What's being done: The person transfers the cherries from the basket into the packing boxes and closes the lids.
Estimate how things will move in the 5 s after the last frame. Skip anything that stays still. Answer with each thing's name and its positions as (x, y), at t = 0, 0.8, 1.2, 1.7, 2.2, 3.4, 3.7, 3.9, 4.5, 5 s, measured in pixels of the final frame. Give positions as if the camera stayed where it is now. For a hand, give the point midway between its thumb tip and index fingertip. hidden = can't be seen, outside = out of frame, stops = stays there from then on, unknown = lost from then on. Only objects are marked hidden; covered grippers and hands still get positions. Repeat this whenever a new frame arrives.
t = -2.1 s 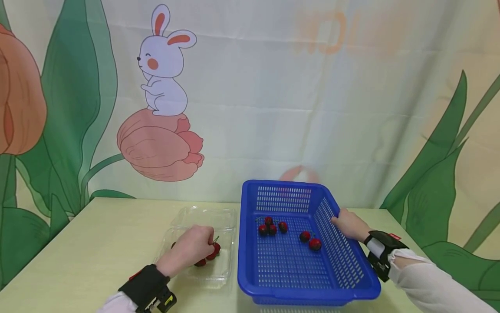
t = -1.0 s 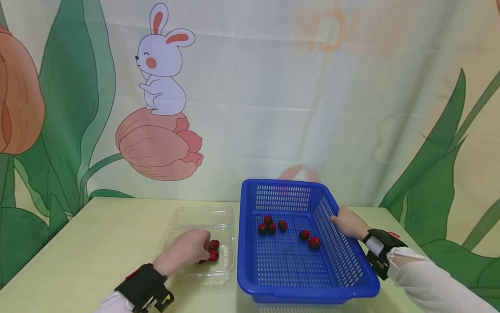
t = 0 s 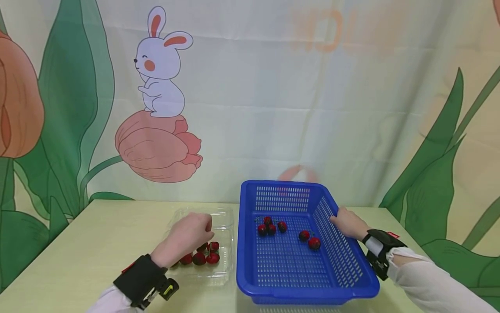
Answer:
left hand: (209, 224) (240, 196) (258, 195) (281, 198) (300, 204) (296, 216) (298, 220) stops

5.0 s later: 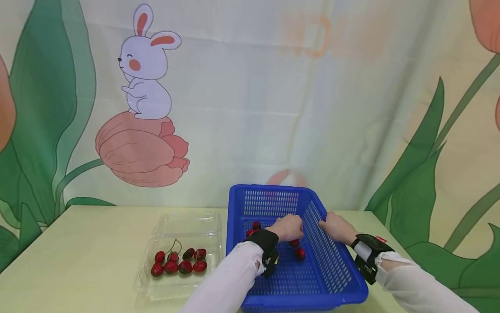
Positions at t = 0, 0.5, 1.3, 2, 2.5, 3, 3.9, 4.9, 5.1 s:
pair of red cherries: (298, 249) (298, 247) (296, 240) (307, 236) (304, 228) (303, 221) (281, 217) (247, 205) (239, 203)
left hand: (287, 226) (288, 224) (290, 219) (299, 214) (296, 206) (293, 202) (272, 199) (241, 190) (233, 189)

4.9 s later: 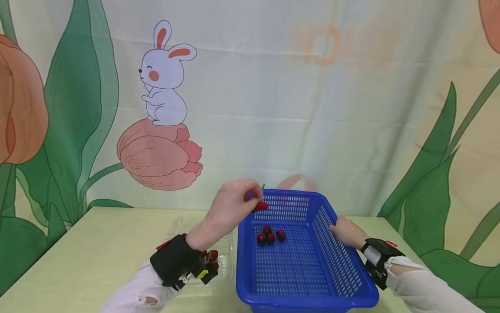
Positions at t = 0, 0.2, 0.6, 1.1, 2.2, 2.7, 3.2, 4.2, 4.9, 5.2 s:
pair of red cherries: (259, 206) (251, 204) (235, 215) (224, 230) (220, 251) (220, 255) (218, 262) stops
left hand: (253, 192) (245, 191) (232, 200) (223, 214) (220, 231) (224, 234) (224, 241) (220, 235) (225, 214) (233, 208)

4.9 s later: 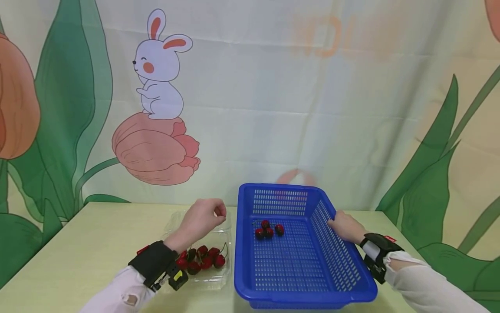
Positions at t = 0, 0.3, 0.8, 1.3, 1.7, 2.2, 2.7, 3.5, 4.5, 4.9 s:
left hand: (222, 210) (231, 203) (247, 196) (258, 191) (266, 190) (270, 193) (273, 196) (270, 204) (273, 215) (272, 220)

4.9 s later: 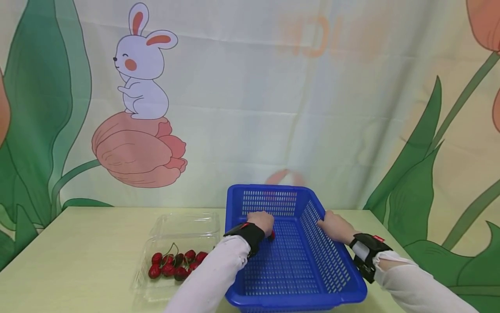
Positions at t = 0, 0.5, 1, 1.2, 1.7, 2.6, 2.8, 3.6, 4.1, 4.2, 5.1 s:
pair of red cherries: (270, 236) (265, 244) (271, 239) (276, 233) (281, 226) (282, 216) (275, 214) (227, 214) (192, 230) (186, 234) (164, 261)
left hand: (261, 221) (261, 221) (264, 218) (268, 214) (271, 208) (266, 200) (267, 189) (216, 202) (187, 216) (182, 219) (162, 245)

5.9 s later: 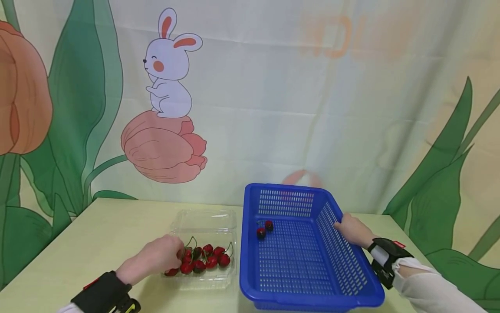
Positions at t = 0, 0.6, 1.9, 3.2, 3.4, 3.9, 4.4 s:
pair of red cherries: (179, 270) (180, 274) (184, 278) (184, 278) (184, 278) hidden hidden
left hand: (179, 251) (178, 253) (199, 230) (257, 187) (263, 188) (273, 191) (272, 193)

